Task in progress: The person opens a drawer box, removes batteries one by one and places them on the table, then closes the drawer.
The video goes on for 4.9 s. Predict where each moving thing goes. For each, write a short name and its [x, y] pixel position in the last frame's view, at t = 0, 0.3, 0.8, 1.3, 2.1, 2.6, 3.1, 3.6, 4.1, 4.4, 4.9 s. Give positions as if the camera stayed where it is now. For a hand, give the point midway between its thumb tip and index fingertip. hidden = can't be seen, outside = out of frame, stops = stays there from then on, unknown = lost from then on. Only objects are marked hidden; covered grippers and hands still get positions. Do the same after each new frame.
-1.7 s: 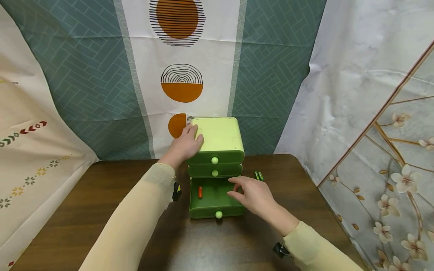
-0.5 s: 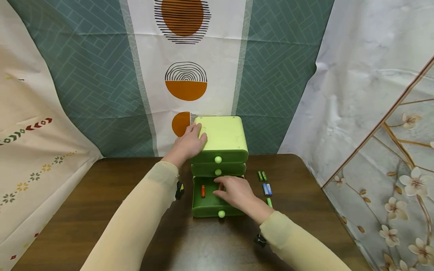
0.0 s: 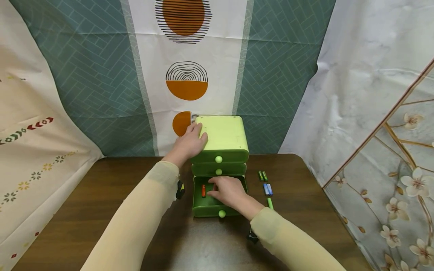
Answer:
orange battery: [204, 190] [204, 190] [204, 190] [203, 191] [203, 191] [203, 191] [204, 192] [206, 192] [210, 191] [214, 190] [228, 189]
right hand: [206, 189] [203, 190] [200, 194] [201, 196] [202, 196] [202, 197] [202, 197] [204, 197] [207, 194] [210, 194] [225, 191]

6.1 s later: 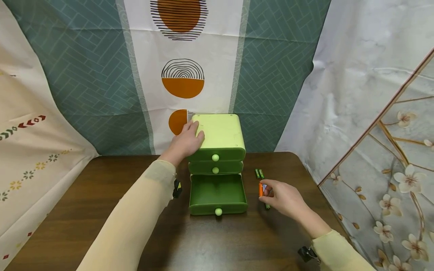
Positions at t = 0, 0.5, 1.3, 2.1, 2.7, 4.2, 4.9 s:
orange battery: [261, 190] [272, 194] [273, 200] [272, 201] [271, 201] hidden [273, 201]
right hand: [258, 192] [269, 196] [270, 203] [269, 203] [269, 203] [244, 200] [225, 208]

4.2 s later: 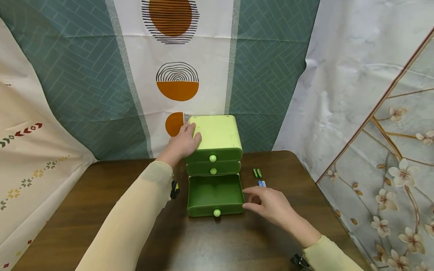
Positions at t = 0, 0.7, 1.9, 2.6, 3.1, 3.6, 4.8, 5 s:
green drawer with round knob: [216, 199] [216, 199] [216, 200] [215, 194] [215, 189] [214, 185] [214, 179] [213, 179]
right hand: [241, 200] [222, 209] [217, 217] [215, 208] [215, 202] [213, 195] [212, 183] [212, 183]

